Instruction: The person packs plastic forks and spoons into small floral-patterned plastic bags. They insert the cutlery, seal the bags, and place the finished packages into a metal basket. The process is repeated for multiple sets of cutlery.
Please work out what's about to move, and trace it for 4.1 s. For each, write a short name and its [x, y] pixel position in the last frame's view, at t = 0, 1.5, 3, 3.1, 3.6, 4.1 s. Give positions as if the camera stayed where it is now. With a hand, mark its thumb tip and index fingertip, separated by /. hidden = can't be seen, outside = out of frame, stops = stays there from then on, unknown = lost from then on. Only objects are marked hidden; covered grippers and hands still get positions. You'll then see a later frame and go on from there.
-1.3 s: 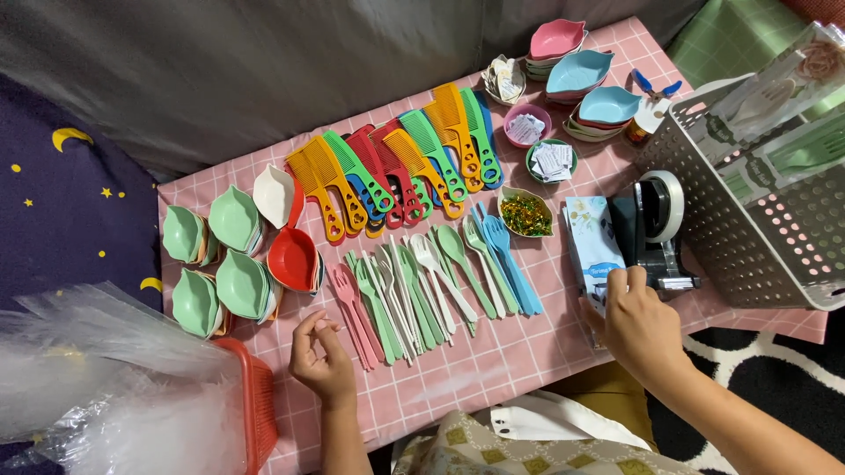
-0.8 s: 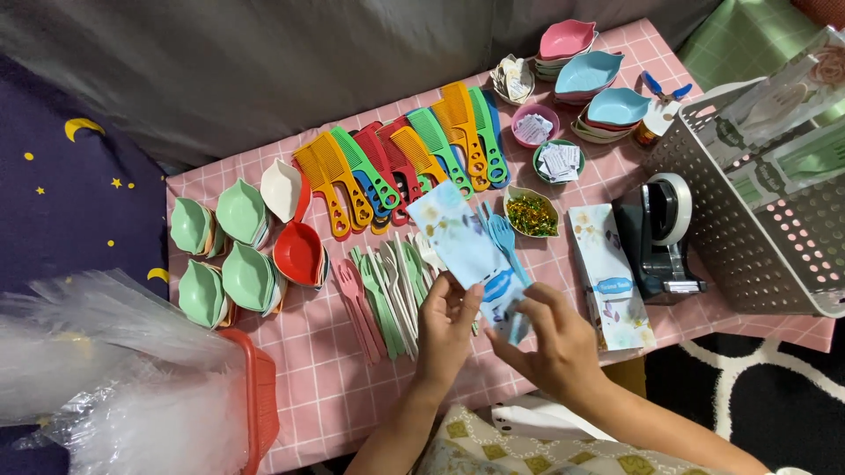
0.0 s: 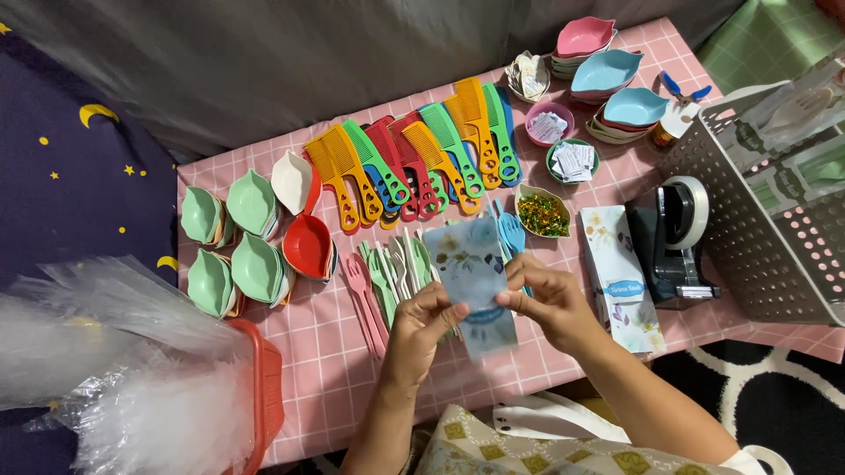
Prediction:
floral backing card with blue label: [474, 286] [447, 286] [494, 291] [494, 291] [510, 265] [479, 212]
clear plastic bag: hidden hidden [149, 316] [160, 322] [258, 313] [457, 270]
left hand: [475, 302]/[462, 320] [440, 294]/[436, 304] [151, 355]/[125, 325] [152, 357]/[140, 329] [236, 346]/[214, 349] [423, 241]/[438, 246]
right hand: [496, 299]/[504, 308] [476, 309]/[475, 306] [513, 277]/[514, 283] [514, 277]/[514, 284] [537, 255]/[530, 247] [494, 232]/[482, 224]

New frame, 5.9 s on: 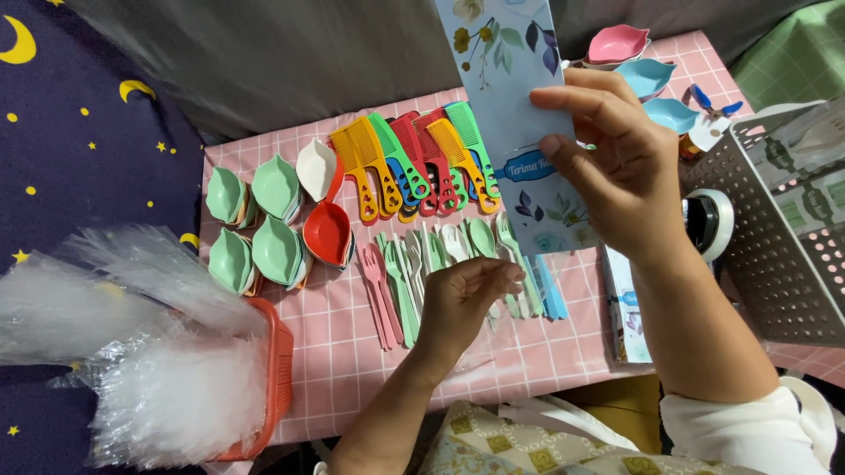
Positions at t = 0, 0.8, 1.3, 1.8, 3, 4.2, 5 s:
floral backing card with blue label: [522, 129] [570, 101] [595, 116] [586, 124] [487, 163] [494, 223] [475, 285]
clear plastic bag: [486, 319] [477, 312] [480, 312] [491, 333] [505, 333] [496, 322] [484, 351]
left hand: [512, 274]/[519, 268] [495, 267]/[504, 258] [503, 268]/[509, 264] [513, 301]/[514, 293] [513, 299]/[520, 294] [491, 267]/[492, 282] [438, 255]/[480, 253]
right hand: [547, 139]/[537, 99] [587, 125]/[605, 73] [604, 159]/[648, 102] [612, 146]/[627, 81] [530, 199]/[519, 154] [501, 193]/[519, 95] [485, 220]/[476, 202]

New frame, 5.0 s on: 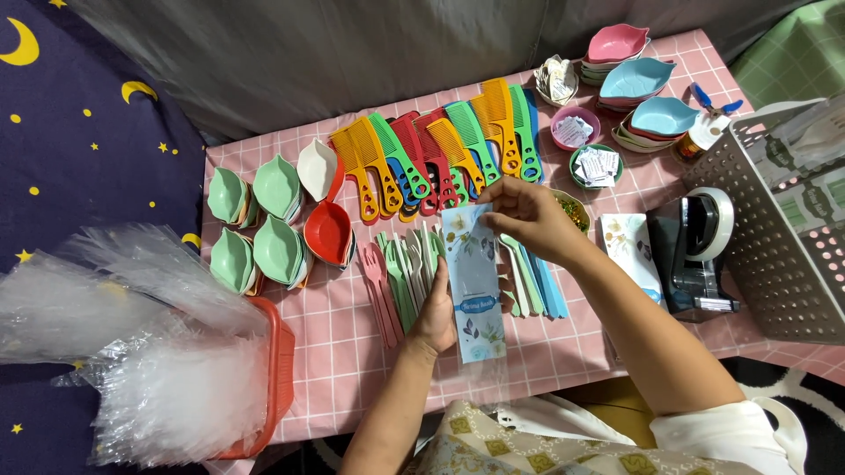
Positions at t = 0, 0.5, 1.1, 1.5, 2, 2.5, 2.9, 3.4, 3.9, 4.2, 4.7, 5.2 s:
floral backing card with blue label: [474, 284] [465, 285] [455, 281] [428, 276] [397, 273] [457, 276] [474, 283] [479, 263] stops
clear plastic bag: [483, 350] [472, 351] [465, 345] [444, 340] [418, 336] [462, 342] [469, 347] [472, 335] stops
blue plastic spoon: [544, 270] [544, 270] [544, 270] [532, 258] [539, 247] [531, 151] [498, 159] [487, 185] [483, 191] [481, 195] [474, 220] [471, 232]
left hand: [438, 254]/[479, 252] [430, 240]/[491, 256] [419, 250]/[484, 260] [387, 247]/[456, 250] [351, 246]/[420, 241] [420, 242]/[477, 244] [444, 245]/[500, 257] [450, 251]/[466, 252] [443, 255]/[469, 259] [444, 246]/[504, 271] [450, 251]/[467, 254] [440, 251]/[447, 247]
right hand: [484, 219]/[475, 201] [496, 211]/[494, 208] [546, 260]/[541, 254] [535, 261]/[532, 250] [540, 251]/[544, 234] [553, 141]/[583, 98] [516, 143]/[521, 108] [499, 159]/[497, 139] [500, 165]/[500, 131] [498, 170]/[502, 131] [493, 180]/[473, 156] [490, 191]/[467, 170]

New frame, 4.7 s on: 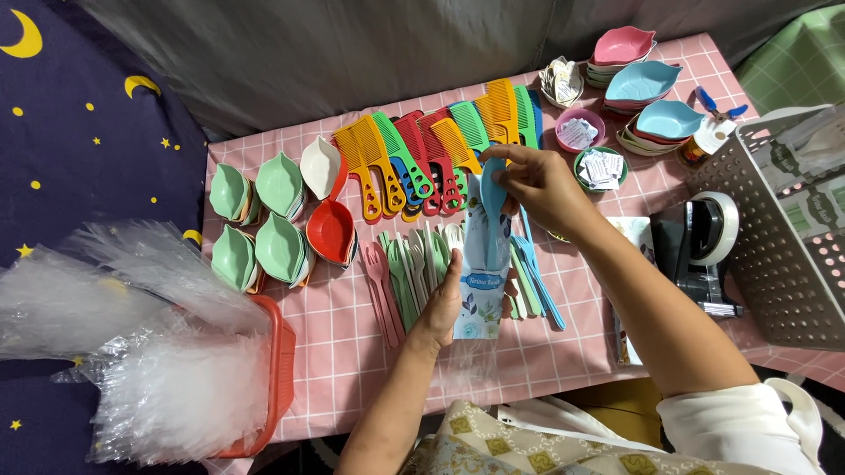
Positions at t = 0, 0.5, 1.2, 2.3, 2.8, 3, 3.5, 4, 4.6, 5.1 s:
floral backing card with blue label: [483, 260] [483, 258] [463, 255] [457, 257] [458, 258] [467, 263] stops
clear plastic bag: [477, 331] [476, 330] [457, 326] [452, 328] [452, 327] [457, 332] stops
blue plastic spoon: [494, 222] [490, 233] [475, 260] [467, 266] [467, 267] [477, 268] [489, 272] [488, 273] stops
blue plastic fork: [540, 281] [540, 281] [540, 281] [541, 277] [552, 213] [543, 171] [490, 211] [483, 238] [476, 264] [470, 278]
left hand: [455, 251]/[471, 254] [445, 251]/[450, 247] [439, 246]/[479, 250] [438, 241]/[479, 248] [439, 243]/[481, 251] [449, 248]/[490, 260] [458, 251]/[493, 263] [456, 250]/[455, 249] [450, 241]/[497, 266] [453, 243]/[496, 266]
right hand: [501, 180]/[480, 156] [497, 191]/[474, 170] [486, 213]/[468, 201] [528, 246]/[533, 237] [570, 181]/[559, 171] [593, 117]/[590, 107] [514, 160]/[503, 151] [500, 183]/[493, 186] [495, 204]/[483, 203] [488, 213]/[475, 209]

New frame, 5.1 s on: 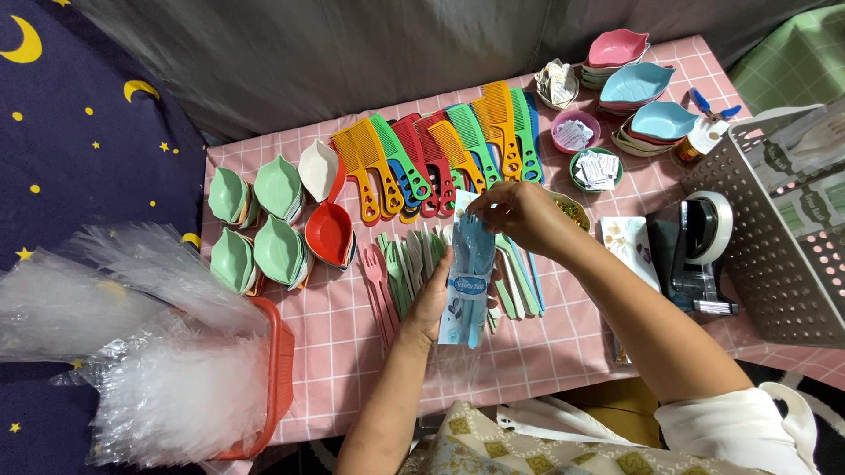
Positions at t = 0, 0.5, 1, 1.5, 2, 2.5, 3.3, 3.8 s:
floral backing card with blue label: [467, 269] [465, 265] [462, 269] [443, 263] stops
clear plastic bag: [459, 336] [457, 333] [456, 336] [441, 331] stops
blue plastic spoon: [479, 276] [474, 273] [472, 277] [450, 272] stops
blue plastic fork: [467, 277] [464, 276] [461, 278] [444, 279] stops
pair of blue plastic chopsticks: [532, 261] [532, 261] [532, 261] [532, 261] [532, 261] [525, 253] [520, 223] [526, 185]
left hand: [451, 244]/[494, 267] [447, 243]/[490, 261] [443, 248]/[485, 265] [419, 241]/[469, 248] stops
right hand: [485, 214]/[472, 211] [482, 220]/[468, 219] [481, 223]/[468, 223] [509, 196]/[507, 194] [497, 214]/[502, 200] [509, 204]/[512, 194] [512, 179]/[520, 169] [530, 165]/[529, 142]

